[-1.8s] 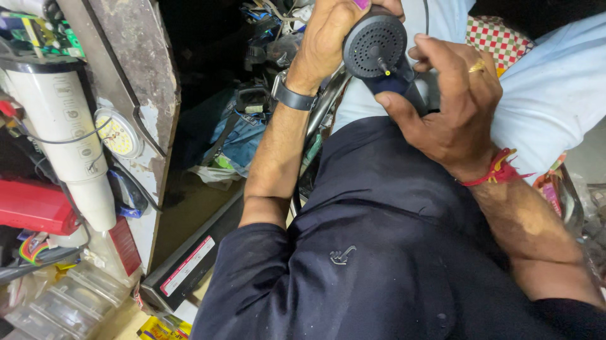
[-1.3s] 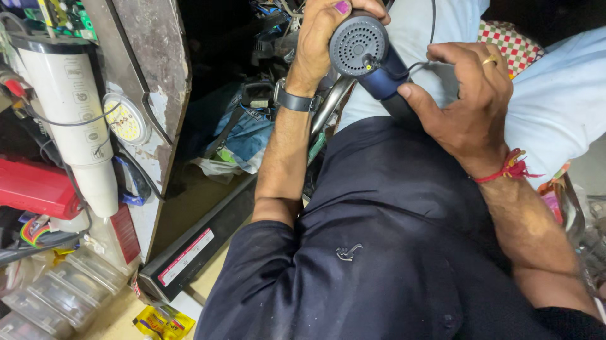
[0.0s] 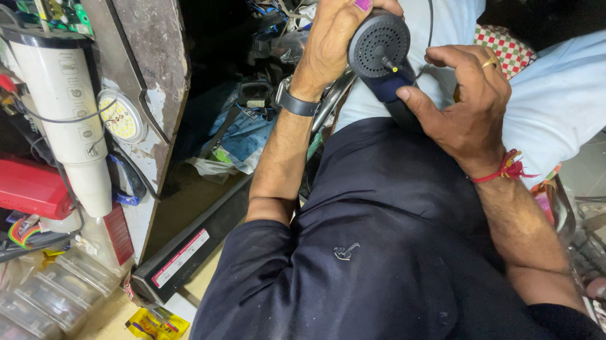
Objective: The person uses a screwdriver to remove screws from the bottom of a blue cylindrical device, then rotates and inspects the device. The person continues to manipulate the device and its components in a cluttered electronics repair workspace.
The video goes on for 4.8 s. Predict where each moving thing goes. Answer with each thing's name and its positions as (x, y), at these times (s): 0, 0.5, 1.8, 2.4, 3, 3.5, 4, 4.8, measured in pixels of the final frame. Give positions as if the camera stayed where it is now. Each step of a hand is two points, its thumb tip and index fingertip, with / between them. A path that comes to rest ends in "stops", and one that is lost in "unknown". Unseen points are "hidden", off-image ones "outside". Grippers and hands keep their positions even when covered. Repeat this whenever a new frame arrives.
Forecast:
blue and black massage gun: (383, 64) (380, 70) hidden hidden (394, 58) (388, 58) (390, 66) (393, 67)
black cable with yellow-tipped plug: (389, 64) (380, 74) (403, 55) (407, 59) (409, 60) (409, 55) (420, 55) (421, 62)
right hand: (402, 92)/(434, 61) (401, 98)/(429, 67) (409, 75)/(424, 49) (407, 71)/(409, 56) (408, 73)/(421, 52) (398, 68)/(414, 50) (403, 62)/(417, 50) (406, 63)/(422, 53)

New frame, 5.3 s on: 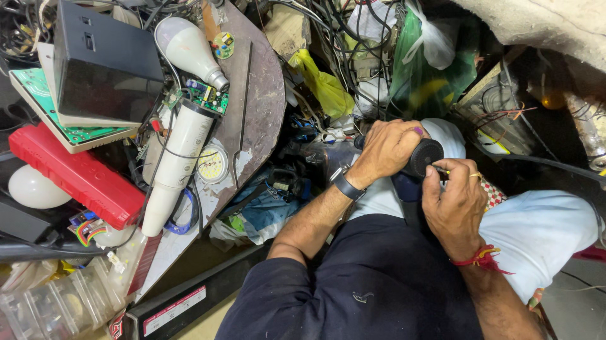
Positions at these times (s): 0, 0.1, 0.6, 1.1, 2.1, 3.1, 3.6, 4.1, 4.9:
blue and black massage gun: (417, 168) (416, 168) (415, 167) (408, 167) (404, 188) (404, 187) (397, 183) (388, 176) (400, 179)
black cable with yellow-tipped plug: (441, 170) (445, 171) (442, 170) (434, 164) (430, 190) (430, 186) (419, 180) (408, 169) (425, 175)
left hand: (417, 134)/(422, 141) (416, 135)/(422, 141) (417, 135)/(423, 140) (405, 126)/(414, 136) (406, 159)/(401, 160) (404, 154)/(401, 162) (396, 147)/(393, 158) (384, 139)/(387, 147) (400, 142)/(400, 151)
right hand: (430, 170)/(442, 164) (431, 170)/(444, 165) (430, 167)/(440, 162) (436, 166)/(438, 163) (422, 194)/(430, 181) (421, 190)/(428, 178) (409, 15)/outside unknown

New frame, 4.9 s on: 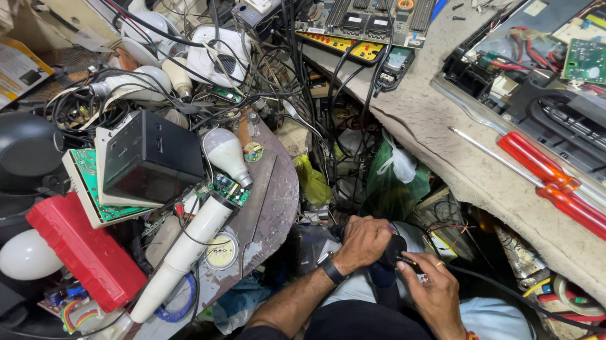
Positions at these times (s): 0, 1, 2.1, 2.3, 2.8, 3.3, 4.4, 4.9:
black cable with yellow-tipped plug: (408, 261) (418, 270) stops

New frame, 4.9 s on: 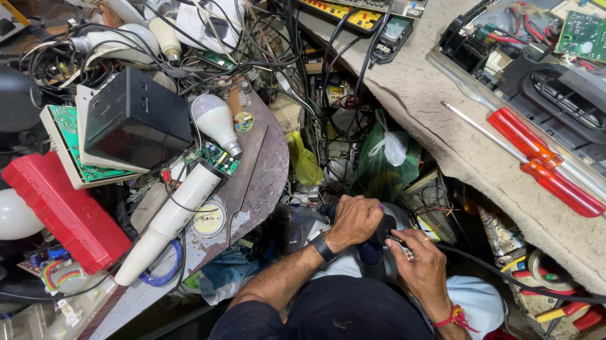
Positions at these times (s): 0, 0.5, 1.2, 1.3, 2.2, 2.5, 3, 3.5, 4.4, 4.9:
black cable with yellow-tipped plug: (398, 240) (397, 240) (398, 240) (398, 241) (400, 241) (415, 240) (447, 235) (448, 234) (442, 232) (438, 231)
right hand: (388, 242)/(393, 231) (389, 242)/(393, 231) (388, 242)/(394, 232) (388, 243)/(394, 233) (391, 242)/(397, 237) (408, 238)/(413, 234) (436, 233)/(445, 228) (438, 232)/(447, 227) (431, 232)/(442, 225) (428, 232)/(438, 225)

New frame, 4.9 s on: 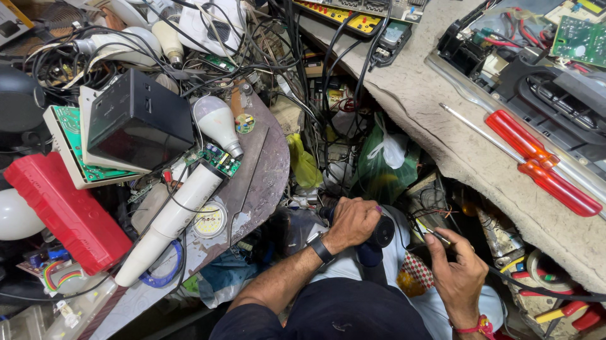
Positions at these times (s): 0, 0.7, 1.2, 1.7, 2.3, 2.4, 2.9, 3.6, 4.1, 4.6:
blue and black massage gun: (375, 242) (378, 243) (379, 228) (383, 228) (373, 230) stops
black cable with yellow-tipped plug: (439, 236) (440, 237) (407, 238) (400, 231) (390, 232) stops
left hand: (375, 211)/(371, 218) (377, 212)/(374, 215) (381, 202)/(382, 206) (385, 201)/(384, 207) (377, 202)/(374, 207) (376, 202)/(373, 207) (374, 203)/(370, 208) (373, 204)/(372, 209) stops
right hand: (430, 238)/(440, 230) (432, 234)/(439, 224) (408, 242)/(410, 235) (400, 236)/(403, 232) (390, 240)/(417, 218) (391, 244)/(419, 222) (391, 252)/(418, 230) (389, 254)/(415, 233) stops

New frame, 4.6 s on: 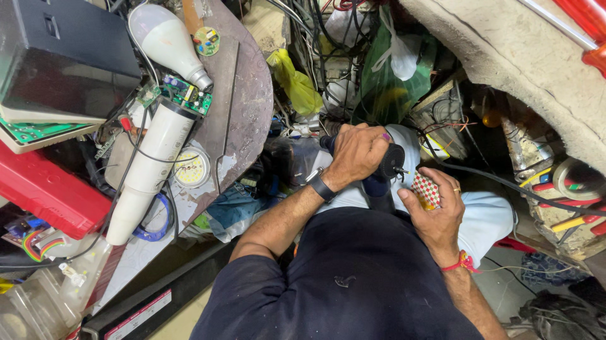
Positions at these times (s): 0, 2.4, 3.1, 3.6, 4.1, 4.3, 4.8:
blue and black massage gun: (383, 171) (383, 156) hidden hidden (358, 132) (372, 133) (381, 163)
black cable with yellow-tipped plug: (400, 171) (399, 161) (407, 159) (452, 168) (450, 158) (457, 155) (437, 156)
left hand: (384, 140)/(384, 145) (388, 129)/(391, 123) unknown
right hand: (400, 191)/(424, 170) (392, 172)/(405, 159) (398, 166)/(409, 156) (475, 153)/(473, 162) (482, 166)/(452, 161) (490, 172)/(454, 152) (394, 200)/(406, 160)

